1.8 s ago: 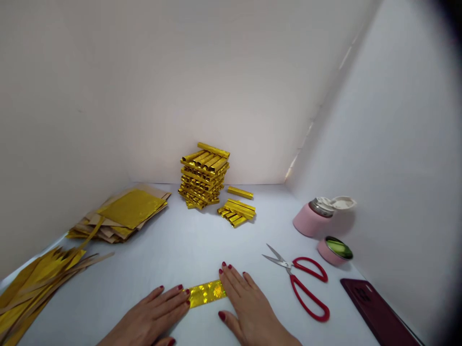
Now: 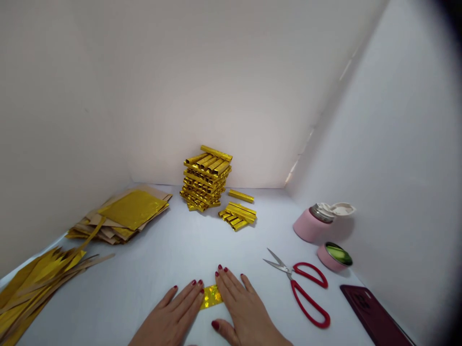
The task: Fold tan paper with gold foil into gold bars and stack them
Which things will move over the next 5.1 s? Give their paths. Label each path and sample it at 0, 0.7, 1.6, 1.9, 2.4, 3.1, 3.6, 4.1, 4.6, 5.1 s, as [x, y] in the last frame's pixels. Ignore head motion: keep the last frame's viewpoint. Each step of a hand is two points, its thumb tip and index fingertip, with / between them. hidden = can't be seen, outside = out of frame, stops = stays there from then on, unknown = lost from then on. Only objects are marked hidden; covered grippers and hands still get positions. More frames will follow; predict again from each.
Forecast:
gold foil paper with tan backing: [212, 296] [213, 265] [213, 265] [207, 266] [208, 265] [213, 265] [214, 264] [214, 269] [214, 271] [217, 275]
left hand: outside/[209, 298] [213, 290]/[210, 258] [205, 295]/[213, 262] [193, 290]/[199, 260] [196, 295]/[203, 266] [193, 273]/[198, 263] [194, 269]/[200, 259] [196, 274]/[201, 276] [196, 280]/[201, 285] [191, 274]/[208, 270]
right hand: [215, 323]/[213, 277] [212, 286]/[214, 251] [218, 292]/[215, 256] [220, 291]/[216, 258] [216, 303]/[210, 265] [227, 291]/[221, 259] [237, 270]/[227, 253] [239, 273]/[230, 277] [235, 278]/[227, 278] [234, 270]/[228, 275]

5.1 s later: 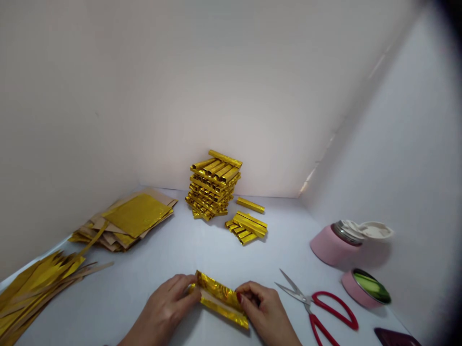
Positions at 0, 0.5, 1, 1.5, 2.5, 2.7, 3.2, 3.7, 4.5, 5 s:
gold foil paper with tan backing: [220, 300] [218, 301] [209, 306] [203, 308] [215, 294] [214, 293] [213, 296] [212, 298] stops
left hand: [191, 296]/[210, 292] [197, 294]/[194, 261] [207, 296]/[215, 299] [199, 293]/[206, 295] [194, 285]/[199, 273] [192, 280]/[200, 276] [191, 299]/[194, 285] [204, 303]/[213, 310] [177, 308]/[192, 311] [185, 305]/[189, 314]
right hand: [240, 295]/[234, 300] [228, 301]/[229, 307] [237, 286]/[226, 299] [225, 300]/[232, 314] [239, 283]/[239, 292] [241, 281]/[240, 286] [236, 292]/[246, 291] [240, 309]/[244, 309] [240, 313]/[229, 320] [243, 308]/[239, 320]

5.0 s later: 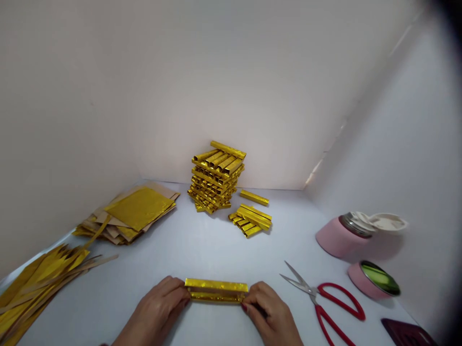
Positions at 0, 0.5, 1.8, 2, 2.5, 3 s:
left hand: [190, 297]/[194, 306] [188, 292]/[193, 301] [185, 290]/[186, 303] [187, 290]/[185, 303] [185, 291]/[184, 302] [187, 291]/[191, 287]
right hand: [248, 300]/[245, 311] [248, 297]/[243, 303] [249, 291]/[247, 302] [248, 290]/[247, 299] stops

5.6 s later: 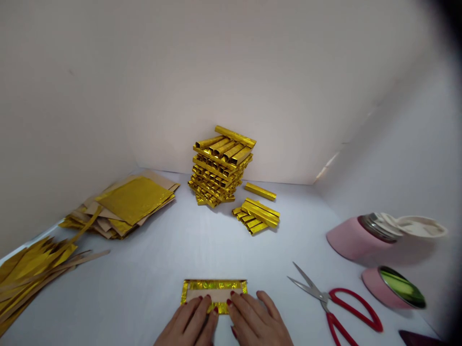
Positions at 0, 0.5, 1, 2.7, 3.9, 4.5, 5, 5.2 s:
gold foil paper with tan backing: [214, 296] [214, 296] [215, 296] [204, 322] [192, 323] [193, 319] stops
right hand: [236, 317]/[228, 308] [224, 335]/[216, 318] [253, 336]/[235, 317] [233, 340]/[218, 326] [220, 331]/[207, 330] [228, 313]/[218, 313] [227, 314]/[217, 318] [225, 310]/[220, 318]

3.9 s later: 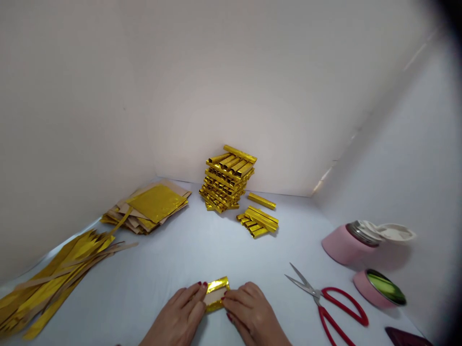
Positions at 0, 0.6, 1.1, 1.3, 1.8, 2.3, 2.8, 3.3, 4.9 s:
gold foil paper with tan backing: [206, 299] [206, 297] [205, 298] [205, 297] [206, 293] [207, 293] [199, 295] [204, 285] [221, 287]
left hand: [196, 310]/[210, 305] [194, 309]/[212, 291] [197, 312]/[207, 306] [196, 307]/[209, 309] [195, 304]/[213, 296] [205, 335]/[205, 300] [188, 334]/[197, 294] [178, 282]/[179, 289] [219, 262]/[219, 271]
right hand: [228, 306]/[217, 305] [234, 296]/[225, 294] [232, 297]/[224, 298] [231, 294]/[227, 299] [231, 286]/[232, 293] [229, 291]/[220, 273] [213, 328]/[205, 284] [210, 320]/[220, 279] unknown

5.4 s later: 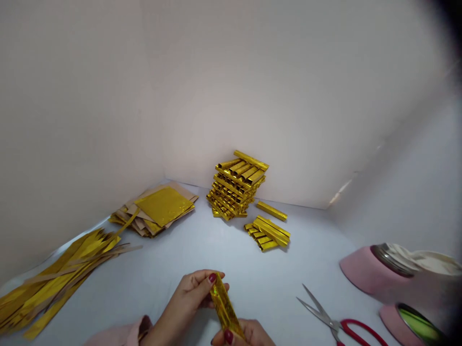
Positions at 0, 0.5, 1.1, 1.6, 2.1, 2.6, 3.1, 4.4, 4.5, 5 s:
gold foil paper with tan backing: [226, 309] [226, 296] [230, 300] [232, 300] [231, 300] [224, 300] [223, 299] [223, 299] [223, 299] [226, 301]
left hand: [219, 274]/[226, 276] [221, 288]/[214, 293] [226, 341]/[236, 297] outside/[238, 296] outside/[237, 297] [194, 310]/[202, 279] [194, 324]/[201, 304] [190, 297]/[192, 302] [189, 297]/[193, 296] outside/[231, 297]

